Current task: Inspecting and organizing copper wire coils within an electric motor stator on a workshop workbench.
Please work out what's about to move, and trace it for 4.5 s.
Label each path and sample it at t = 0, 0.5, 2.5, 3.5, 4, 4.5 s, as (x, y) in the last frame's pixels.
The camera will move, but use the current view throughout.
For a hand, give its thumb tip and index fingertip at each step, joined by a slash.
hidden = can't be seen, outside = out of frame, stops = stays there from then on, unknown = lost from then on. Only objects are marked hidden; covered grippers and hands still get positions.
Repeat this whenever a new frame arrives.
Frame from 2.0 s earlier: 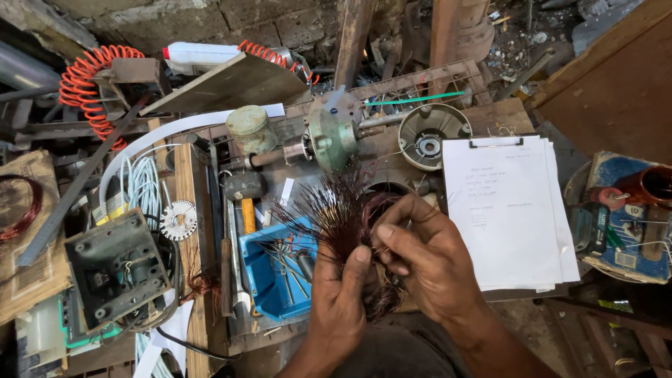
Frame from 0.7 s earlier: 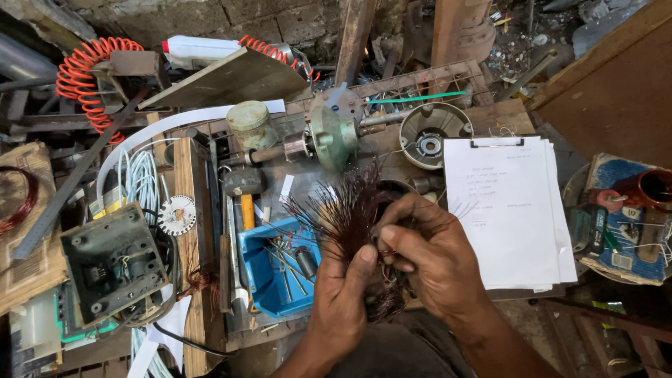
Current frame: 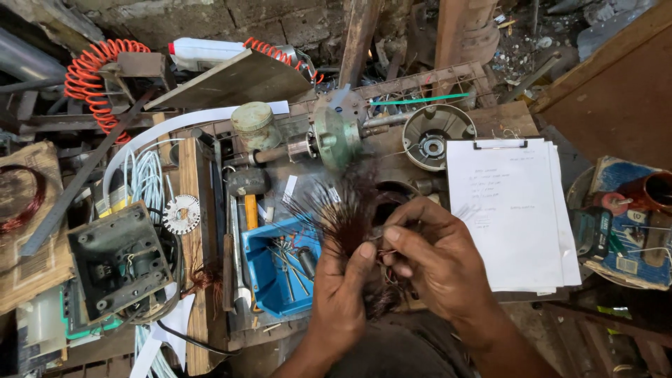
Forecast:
bundle of cut copper winding wire: (351, 234) (344, 234) (346, 259) (307, 241) (341, 246) (360, 240)
left hand: (370, 249)/(376, 227) (360, 248)/(359, 244) (369, 276)/(369, 273) (326, 247)/(330, 235) (341, 265)/(348, 256) (381, 261)/(377, 238)
right hand: (393, 233)/(395, 229) (402, 236)/(406, 225) (384, 280)/(388, 294) (366, 268)/(370, 246) (367, 247)/(361, 242) (392, 236)/(387, 221)

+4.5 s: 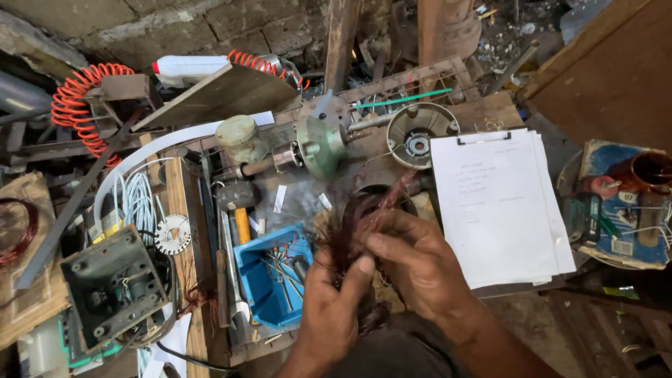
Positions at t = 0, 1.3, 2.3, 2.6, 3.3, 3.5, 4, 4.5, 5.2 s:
bundle of cut copper winding wire: (345, 250) (321, 257) stops
left hand: (367, 269)/(364, 247) (341, 263)/(351, 256) (332, 261)/(343, 261) (338, 263)/(349, 266) (341, 265)/(348, 261) (341, 264)/(348, 261) (337, 263)/(346, 266) (331, 259)/(343, 267) (335, 259)/(351, 265)
right hand: (376, 245)/(370, 230) (358, 240)/(360, 235) (370, 244)/(374, 233) (359, 248)/(354, 234) (360, 247)/(362, 239) (357, 248)/(361, 240) (355, 253)/(354, 242) (356, 252)/(356, 245) (358, 242)/(354, 230)

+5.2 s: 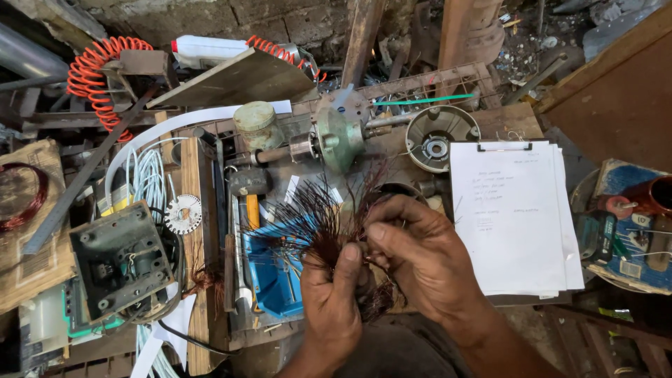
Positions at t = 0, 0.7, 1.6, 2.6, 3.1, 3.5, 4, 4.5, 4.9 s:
bundle of cut copper winding wire: (334, 248) (336, 250) (338, 248) (330, 245) (330, 244) (328, 247) (339, 259) (339, 259) (332, 261)
left hand: (352, 251)/(368, 258) (356, 255)/(368, 255) (359, 253)/(372, 259) (354, 241)/(368, 251) (356, 247)/(362, 250) (359, 248)/(366, 249) (374, 274)/(374, 267) (372, 278)/(380, 268) (368, 277)/(373, 274)
right hand: (379, 235)/(376, 223) (377, 241)/(374, 232) (376, 239)/(377, 226) (389, 247)/(389, 237) (410, 227)/(406, 211) (453, 232)/(477, 204) (395, 250)/(401, 280) (392, 262)/(408, 284) (388, 270)/(397, 280)

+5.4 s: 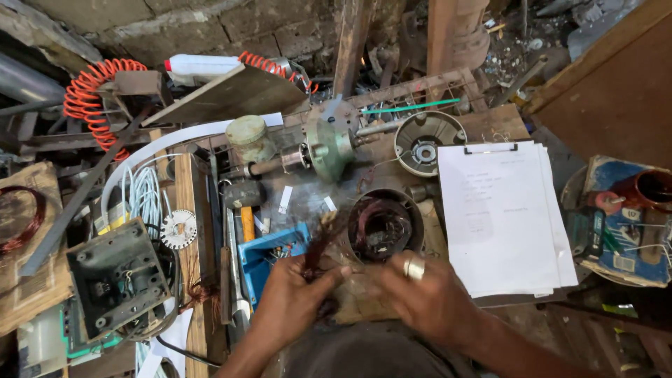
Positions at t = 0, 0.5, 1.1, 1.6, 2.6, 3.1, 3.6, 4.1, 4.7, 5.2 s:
bundle of cut copper winding wire: (311, 267) (313, 271) (348, 292) (347, 279) (326, 255) (338, 256) (329, 251) (323, 259) (330, 272) (323, 261)
left hand: (345, 277)/(347, 280) (347, 278)/(350, 279) (378, 288)/(386, 300) (369, 288)/(367, 273) (341, 270)/(362, 291) (354, 272)/(362, 304) (338, 263)/(351, 284) (344, 266)/(353, 282) (349, 276)/(367, 303) (343, 270)/(357, 279)
right hand: (374, 290)/(377, 275) (385, 285)/(377, 268) (426, 266)/(421, 266) (421, 244)/(409, 247) (359, 223)/(356, 217) (348, 237)/(346, 224) (350, 248)/(343, 227) (338, 250)/(330, 240) (361, 224)/(363, 206) (348, 252)/(341, 247)

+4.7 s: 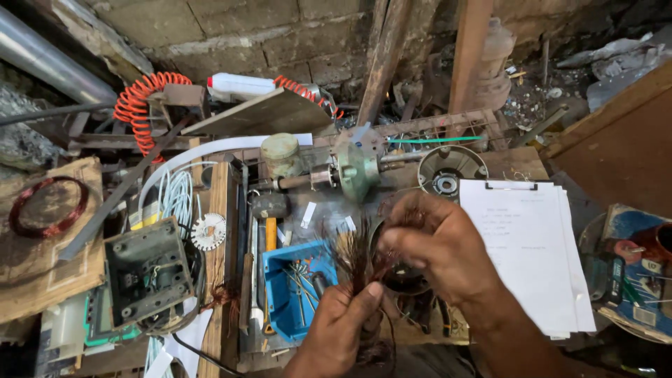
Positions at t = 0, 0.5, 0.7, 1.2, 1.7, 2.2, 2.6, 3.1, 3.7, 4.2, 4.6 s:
bundle of cut copper winding wire: (358, 281) (352, 270) (347, 273) (351, 275) (342, 279) (345, 274) (363, 274) (362, 268) (353, 263) stops
left hand: (375, 288)/(391, 316) (370, 281)/(382, 292) (365, 281)/(381, 294) (366, 278)/(383, 295) (355, 280)/(378, 303) (354, 279)/(378, 301) (373, 279)/(400, 299) (366, 270)/(398, 292) (360, 263)/(392, 290) (354, 263)/(380, 293) (355, 269)/(383, 293)
right hand: (393, 239)/(397, 222) (379, 264)/(372, 258) (374, 264)/(370, 259) (383, 263)/(381, 257) (377, 265)/(379, 266) (388, 267)/(389, 273) (411, 262)/(414, 253) (426, 252)/(429, 241) (402, 250)/(393, 238) (408, 252)/(397, 226) (387, 253)/(380, 248)

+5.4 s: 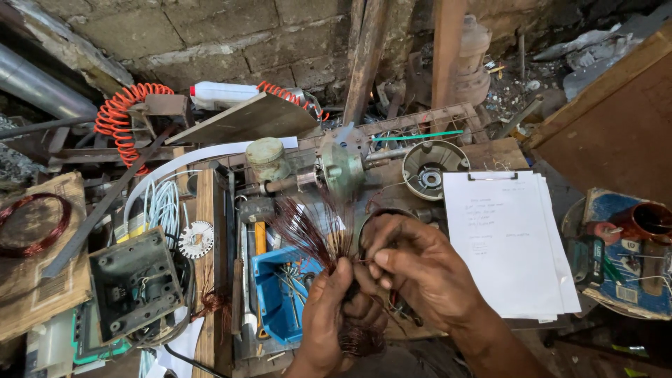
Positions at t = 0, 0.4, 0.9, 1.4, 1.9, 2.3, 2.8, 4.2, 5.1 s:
bundle of cut copper winding wire: (334, 262) (345, 261) (348, 270) (354, 279) (352, 279) (349, 277) (344, 272) (354, 278) (339, 268)
left hand: (340, 261)/(375, 285) (358, 262)/(380, 286) (362, 273)/(383, 298) (370, 281)/(390, 305) (364, 280)/(389, 304) (363, 277)/(387, 304) (358, 272)/(381, 297) (371, 280)/(390, 302) (353, 268)/(376, 281)
right hand: (382, 259)/(380, 252) (385, 255)/(378, 231) (393, 263)/(398, 250) (390, 266)/(392, 259) (391, 264)/(395, 259) (386, 265)/(387, 258) (390, 273)/(395, 265) (385, 263)/(388, 258) (394, 279)/(404, 273)

